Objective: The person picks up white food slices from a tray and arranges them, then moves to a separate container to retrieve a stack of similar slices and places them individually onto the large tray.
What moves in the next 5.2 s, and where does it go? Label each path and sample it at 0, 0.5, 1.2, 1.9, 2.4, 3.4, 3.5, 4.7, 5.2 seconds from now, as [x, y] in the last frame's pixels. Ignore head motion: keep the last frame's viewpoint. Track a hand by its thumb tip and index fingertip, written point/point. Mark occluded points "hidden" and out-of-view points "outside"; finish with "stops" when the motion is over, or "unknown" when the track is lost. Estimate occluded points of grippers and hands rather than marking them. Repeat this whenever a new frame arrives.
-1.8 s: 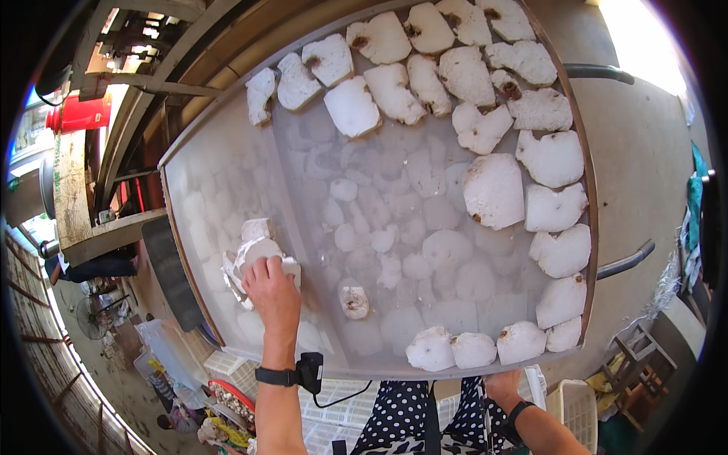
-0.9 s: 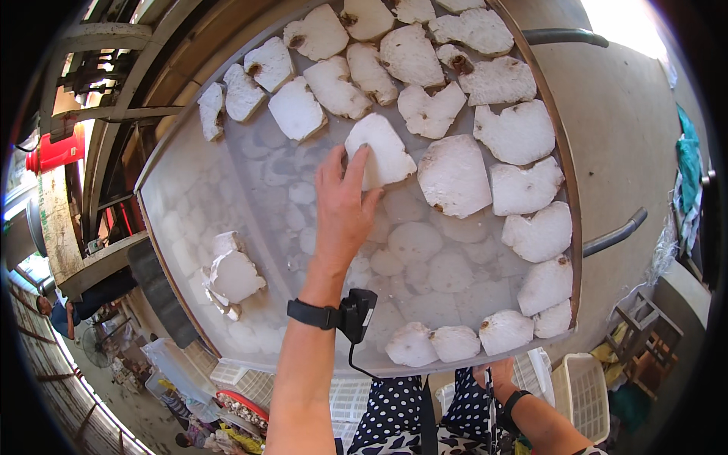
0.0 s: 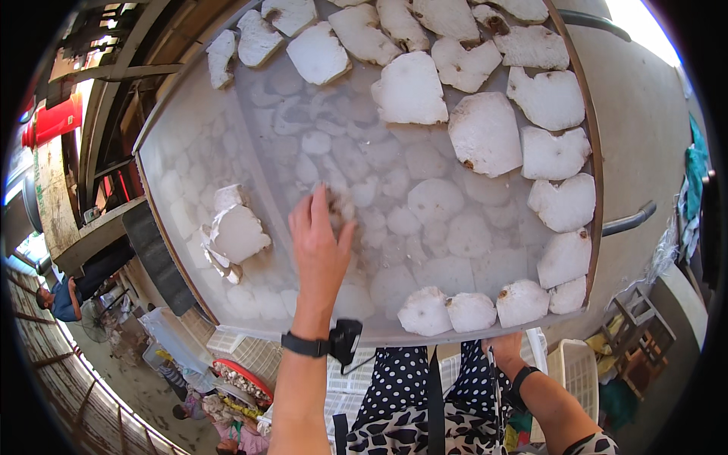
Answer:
small round brown-spotted slice: [339, 209] [353, 90] [349, 95] stops
broad white slice with jagged edge: [239, 233] [239, 233] [239, 235] [245, 224] [233, 197] [277, 82] stops
small oblong off-white slice: [230, 197] [230, 197] [230, 197] [230, 197] [230, 197] [230, 197] [230, 197] [237, 104] [234, 96]
left hand: [348, 222]/[324, 187] [354, 116]/[344, 93] [256, 257]/[233, 224] [252, 247]/[239, 205] [237, 226]/[220, 181] [283, 112]/[269, 87] [283, 110]/[269, 85] [251, 114]/[220, 106] [239, 118]/[228, 103]

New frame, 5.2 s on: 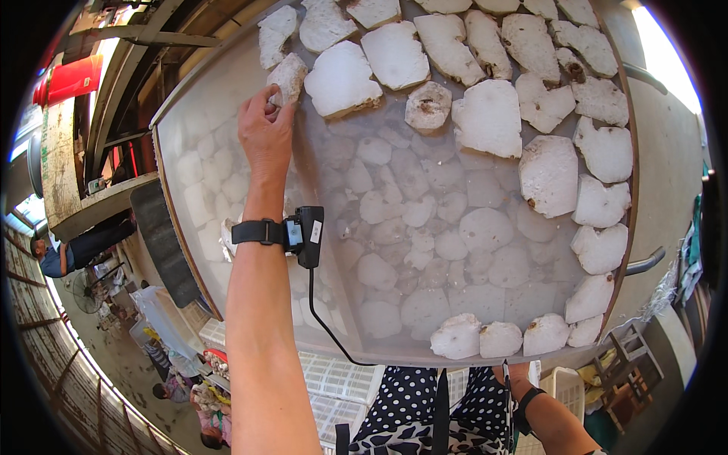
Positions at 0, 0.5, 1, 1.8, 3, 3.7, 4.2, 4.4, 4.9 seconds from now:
large smooth notched white slice: hidden hidden [277, 223] [491, 244] [548, 249] stops
rough boot-shaped white slice: hidden hidden hidden [280, 221] [280, 221] [318, 252] [544, 303] stops
left hand: [288, 105]/[276, 86] [294, 99]/[281, 78] [283, 254]/[260, 206] [466, 275]/[495, 221] [330, 211]/[318, 178] [295, 257]/[283, 231] [526, 325]/[511, 282] [523, 323]/[508, 289] [525, 322]/[511, 293]
right hand: [488, 357]/[496, 340] [491, 354]/[499, 340] [492, 354]/[500, 341] [489, 363]/[494, 354] [497, 356]/[503, 354] [498, 356]/[503, 348] [502, 357]/[507, 344] [506, 358]/[509, 345] [511, 359]/[513, 345]

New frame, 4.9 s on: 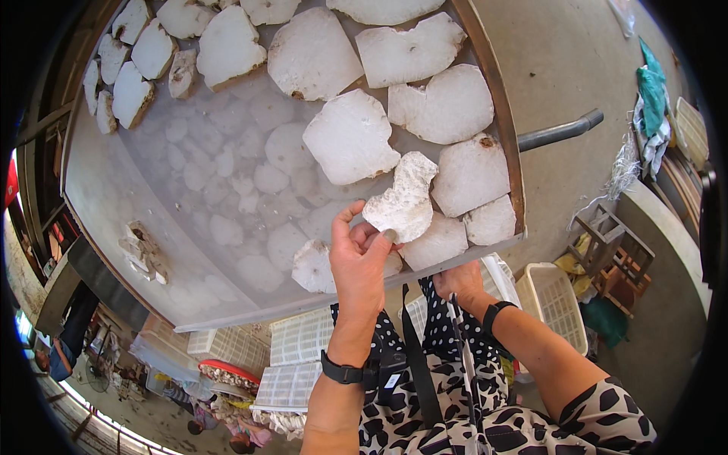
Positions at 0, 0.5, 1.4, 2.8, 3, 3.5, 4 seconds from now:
rough boot-shaped white slice: [403, 200] [399, 193] [403, 200] [410, 181] stops
left hand: [392, 231]/[365, 203] [401, 228]/[360, 188] [400, 237]/[376, 201] [413, 230]/[398, 187] [410, 225]/[396, 186] [410, 221]/[395, 182] [164, 249]/[126, 255]

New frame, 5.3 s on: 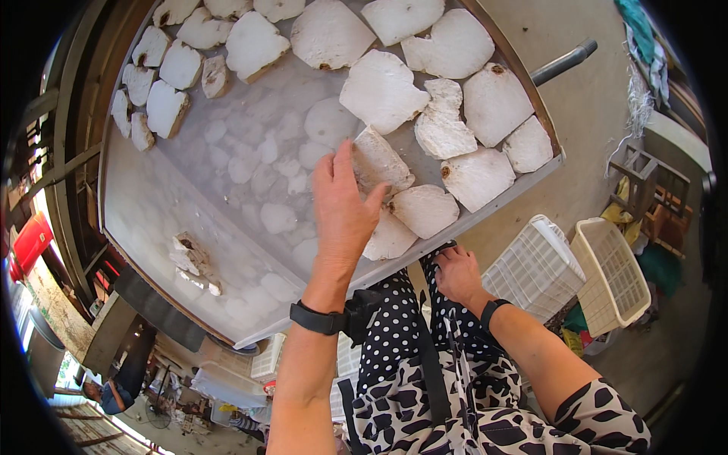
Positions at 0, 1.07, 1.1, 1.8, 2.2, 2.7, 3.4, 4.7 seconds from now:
rough brownish slice: [187, 247] [187, 247] [187, 247] [187, 247] [187, 247] [179, 252] [267, 135] [294, 88]
left hand: [384, 186]/[349, 139] [348, 175]/[342, 174] [349, 178]/[342, 176] [359, 189]/[347, 181] [361, 184]/[347, 168] [199, 258]/[168, 246] [291, 160]/[263, 114] [216, 213]/[176, 205]
right hand: [439, 271]/[438, 262] [442, 271]/[441, 264] [442, 271]/[441, 264] [443, 271]/[441, 263] [444, 269]/[442, 258] [430, 274]/[427, 263] [421, 283]/[419, 270] [427, 281]/[426, 269]

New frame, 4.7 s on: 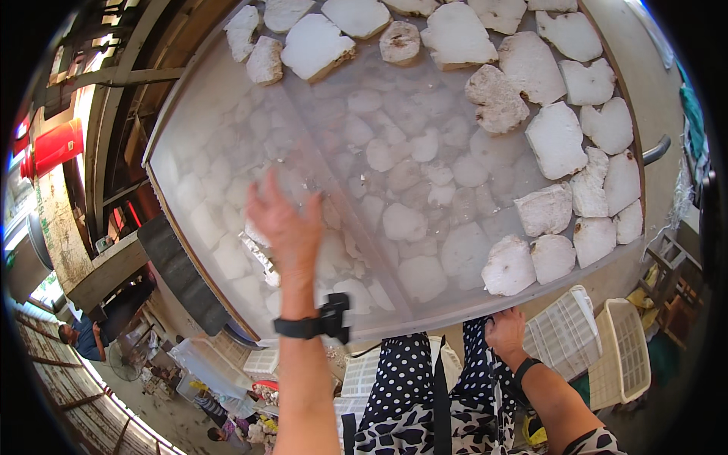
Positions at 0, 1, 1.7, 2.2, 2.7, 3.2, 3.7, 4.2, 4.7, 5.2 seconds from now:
rough elongated white slice: hidden [260, 228] [259, 221] [314, 198] [428, 121] [423, 83] stops
smooth oval white slice: [255, 251] [255, 251] [255, 251] [255, 251] [255, 251] [255, 251] [255, 251] [251, 250] [299, 127] [311, 103]
left hand: [316, 195]/[272, 166] [365, 117]/[343, 90] [279, 222]/[243, 199] [328, 214]/[298, 175] [432, 156]/[402, 114] [441, 111]/[395, 81] [446, 105]/[398, 84] [262, 254]/[228, 244] [322, 144]/[280, 126] [331, 117]/[293, 99]

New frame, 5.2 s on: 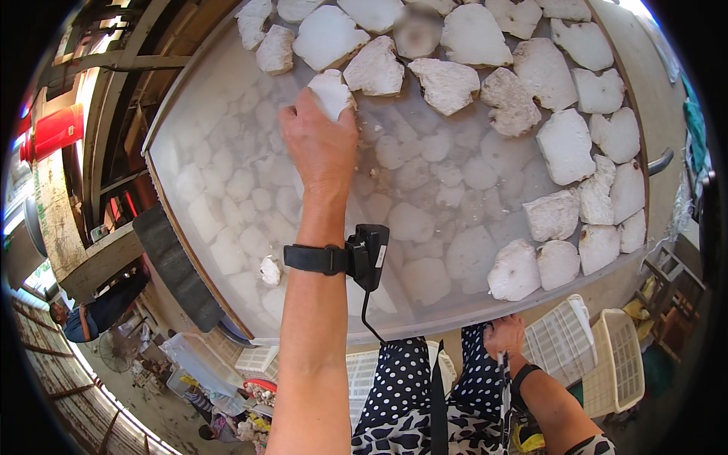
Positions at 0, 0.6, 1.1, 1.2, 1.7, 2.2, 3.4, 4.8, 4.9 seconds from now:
small white chunk: [270, 271] [268, 268] [281, 137] [280, 110] [296, 80] [292, 85] hidden hidden hidden
left hand: [349, 111]/[312, 90] [278, 268]/[249, 252] [293, 149]/[266, 140] [292, 122]/[265, 113] [289, 103]/[283, 83] [297, 149]/[276, 125] [487, 423]/[510, 402] outside outside
right hand: [490, 328]/[490, 317] [490, 327]/[492, 317] [490, 327]/[491, 317] [489, 327]/[491, 315] [488, 328]/[491, 316] [487, 329]/[489, 319] [522, 453]/[530, 442] outside outside

